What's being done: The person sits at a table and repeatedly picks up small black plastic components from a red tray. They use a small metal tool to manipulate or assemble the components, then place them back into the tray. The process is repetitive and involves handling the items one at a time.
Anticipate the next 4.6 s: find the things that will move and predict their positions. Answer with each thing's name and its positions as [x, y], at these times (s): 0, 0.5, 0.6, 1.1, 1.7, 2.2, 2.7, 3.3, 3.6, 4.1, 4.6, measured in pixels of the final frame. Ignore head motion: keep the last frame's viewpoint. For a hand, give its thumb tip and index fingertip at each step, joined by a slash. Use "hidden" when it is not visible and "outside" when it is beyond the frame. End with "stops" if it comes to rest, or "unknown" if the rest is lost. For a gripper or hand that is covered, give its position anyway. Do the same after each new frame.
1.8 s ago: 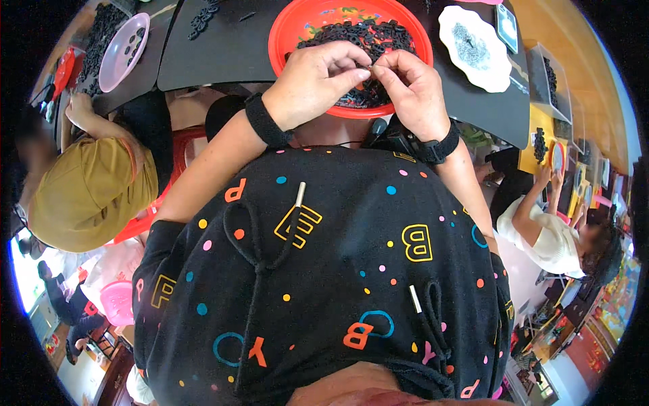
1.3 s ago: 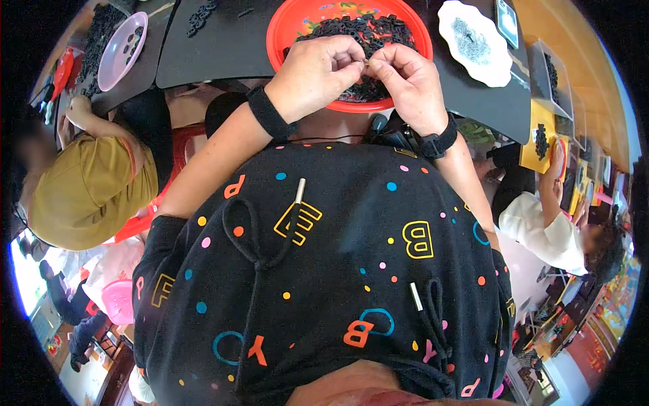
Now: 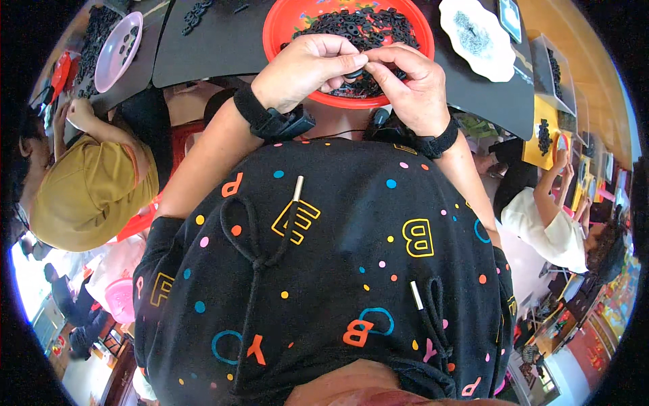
black plastic oval shell: [353, 73] hidden hidden hidden hidden hidden hidden [339, 66] [343, 72] [343, 76] [342, 79]
small black plastic insert: hidden hidden hidden [349, 47] [356, 47] [370, 55] [369, 62] [364, 45] [374, 53] [375, 57] [375, 60]
small metal spring: [365, 64] [389, 52] [390, 52] [378, 57] [370, 58] [373, 58] [372, 60] [367, 63] [369, 63] hidden hidden
left hand: [362, 57]/[361, 70] [361, 67]/[360, 66] [354, 78]/[351, 70] [346, 42]/[350, 44] [349, 43]/[356, 43] [362, 53]/[367, 50] [364, 61]/[368, 57] [348, 42]/[359, 39] [359, 52]/[367, 50] [368, 63]/[373, 60] [368, 55]/[369, 69]
right hand: [372, 65]/[369, 58] [399, 54]/[392, 53] [400, 55]/[392, 55] [386, 60]/[382, 59] [381, 60]/[376, 56] [384, 59]/[379, 56] [378, 64]/[376, 63] [372, 68]/[371, 57] [373, 67]/[374, 61] [383, 61]/[379, 57] [385, 65]/[386, 60]

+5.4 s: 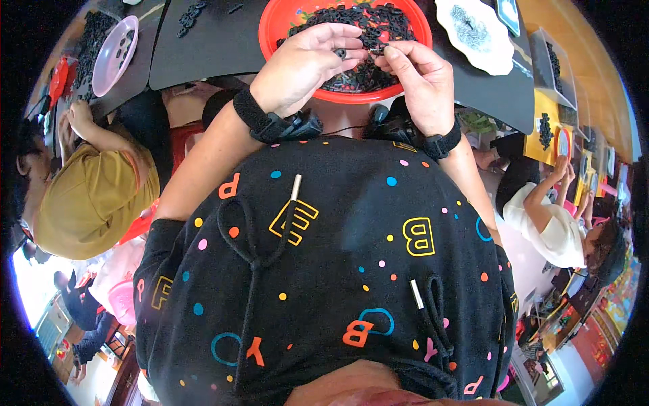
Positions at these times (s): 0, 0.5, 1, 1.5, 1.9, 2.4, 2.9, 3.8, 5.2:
black plastic oval shell: [340, 53] [357, 56] [359, 59] [358, 67] [363, 71] [364, 71] [364, 70] [369, 63] [372, 66]
small black plastic insert: [377, 51] [381, 50] [378, 53] [369, 63] [371, 65] [369, 64] [367, 63] hidden hidden
left hand: [348, 47]/[360, 33] [359, 61]/[364, 55] [361, 65]/[367, 55] [355, 73]/[360, 63] [358, 74]/[368, 57] [362, 72]/[368, 62] [360, 70]/[364, 62] [362, 61]/[366, 56] [365, 60]/[368, 65]
right hand: [388, 53]/[381, 50] [394, 52]/[387, 47] [390, 54]/[383, 51] [378, 66]/[374, 65] [376, 68]/[371, 68] [375, 68]/[372, 67] [374, 68]/[370, 67] [367, 73]/[371, 49] [367, 72]/[371, 55]

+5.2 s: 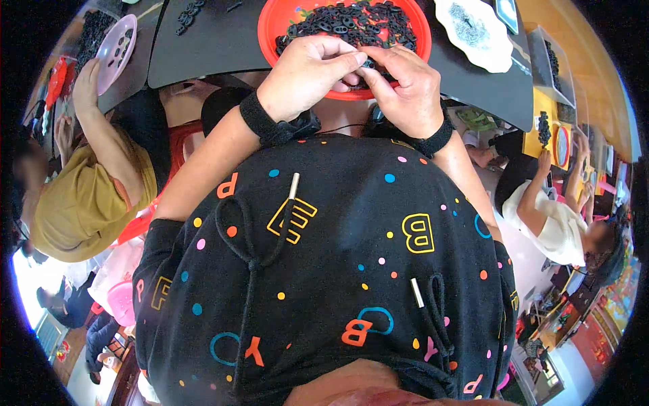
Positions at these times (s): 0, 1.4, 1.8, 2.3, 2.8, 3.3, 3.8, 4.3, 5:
left hand: [362, 57]/[365, 62] [359, 56]/[367, 56] [358, 54]/[368, 45] [359, 57]/[367, 36] [359, 57]/[366, 55] [365, 67]/[365, 72] [364, 64]/[366, 68] [267, 29]/[276, 18] [234, 35]/[244, 26]
right hand: [364, 69]/[368, 52] [364, 72]/[363, 58] [366, 69]/[365, 50] [358, 75]/[362, 50] [368, 69]/[369, 46] [364, 75]/[366, 59] [364, 71]/[367, 59] [396, 58]/[398, 38] [455, 63]/[449, 59]

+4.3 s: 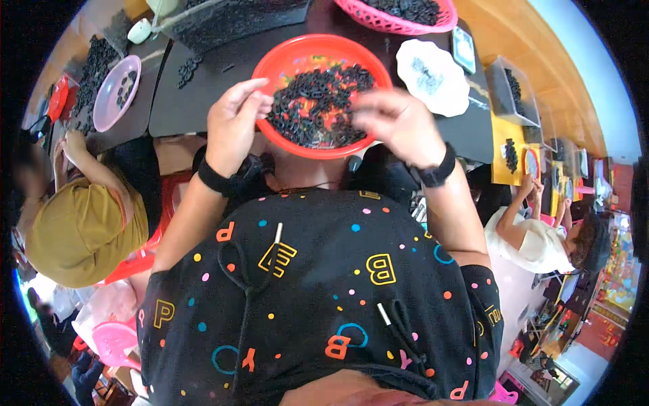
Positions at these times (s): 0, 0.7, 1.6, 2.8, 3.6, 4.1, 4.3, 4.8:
left hand: [259, 92]/[267, 82] [228, 93]/[236, 85] [231, 98]/[239, 93] [281, 99]/[273, 95] [271, 97]/[267, 96] [266, 97]/[262, 93] [266, 98]/[263, 94] [265, 90]/[262, 86]
right hand: [365, 117]/[366, 99] [418, 112]/[413, 109] [412, 116]/[408, 111] [412, 123]/[409, 115] [410, 124]/[407, 118] stops

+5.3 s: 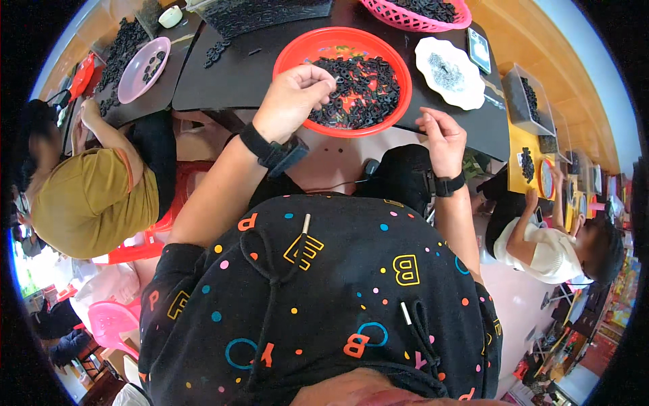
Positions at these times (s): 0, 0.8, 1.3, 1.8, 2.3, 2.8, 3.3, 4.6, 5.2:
small metal spring: hidden [363, 131] [363, 134] [361, 140] [364, 138] [368, 134] [367, 137] [373, 139] [375, 139]
left hand: [332, 83]/[334, 84] [360, 134]/[361, 134] [360, 132]/[362, 133] [359, 136]/[360, 137] [360, 137]/[360, 139] [356, 131]/[358, 133] [317, 94]/[317, 87] [357, 98]/[362, 89] [352, 100]/[352, 94]
right hand: [424, 117]/[420, 110] [369, 133]/[366, 130] [369, 138]/[369, 134] [365, 143]/[364, 142] [369, 141]/[366, 142] [373, 138]/[370, 138] [373, 141]/[371, 138] [377, 141]/[377, 140] [378, 141]/[378, 142]

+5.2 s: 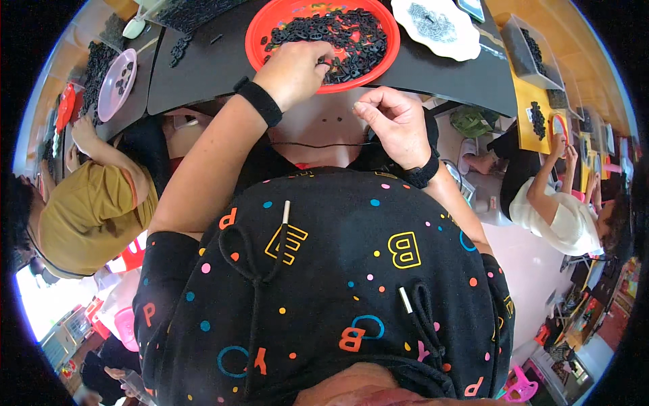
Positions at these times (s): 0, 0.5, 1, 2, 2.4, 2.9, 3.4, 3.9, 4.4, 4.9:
small metal spring: [355, 106] [352, 108] [356, 100] [360, 90] [362, 92] [360, 96] [359, 97] [354, 98] [360, 98] [354, 102]
black plastic oval shell: hidden hidden [310, 66] [348, 101] [349, 101] [348, 111] [347, 108] [345, 105] [345, 111] [344, 117]
left hand: [326, 66]/[326, 60] [317, 79]/[313, 74] [309, 53]/[314, 57] [347, 86]/[354, 89] [351, 87]/[356, 90] [356, 98]/[358, 102] [358, 101]/[360, 105] [349, 89]/[355, 94] [350, 95]/[354, 96] [349, 100]/[353, 106]
right hand: [358, 107]/[359, 108] [356, 111]/[357, 111] [360, 105]/[359, 101] [368, 91]/[366, 87] [371, 92]/[369, 88] [367, 94]/[366, 94] [362, 97]/[364, 101] [358, 101]/[359, 93] [363, 102]/[362, 98] [359, 105]/[357, 99]

